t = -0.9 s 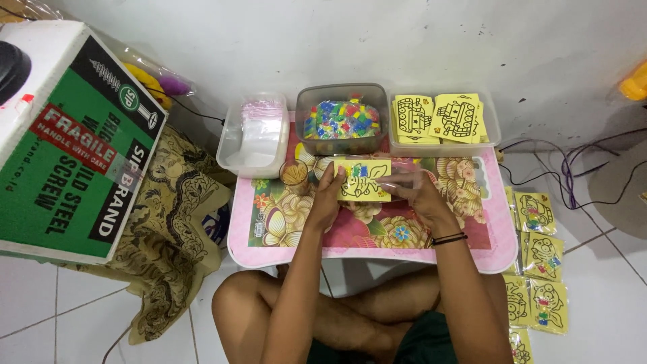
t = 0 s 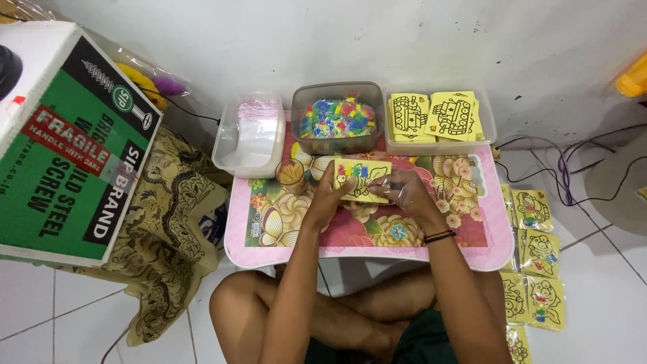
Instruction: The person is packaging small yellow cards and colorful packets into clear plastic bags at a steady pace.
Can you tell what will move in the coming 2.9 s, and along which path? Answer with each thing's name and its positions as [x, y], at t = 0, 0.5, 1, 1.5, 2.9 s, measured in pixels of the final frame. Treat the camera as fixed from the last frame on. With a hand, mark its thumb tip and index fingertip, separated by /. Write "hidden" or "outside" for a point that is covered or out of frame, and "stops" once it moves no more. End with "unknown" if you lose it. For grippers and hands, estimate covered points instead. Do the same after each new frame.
clear plastic bag with yellow card and colorful packets: [364, 181] [363, 180] [359, 174] [371, 173] [377, 194]
right hand: [371, 195]/[372, 187] [373, 191]/[373, 188] [436, 157]/[401, 152] [400, 165]/[429, 138] [388, 175]/[392, 158]

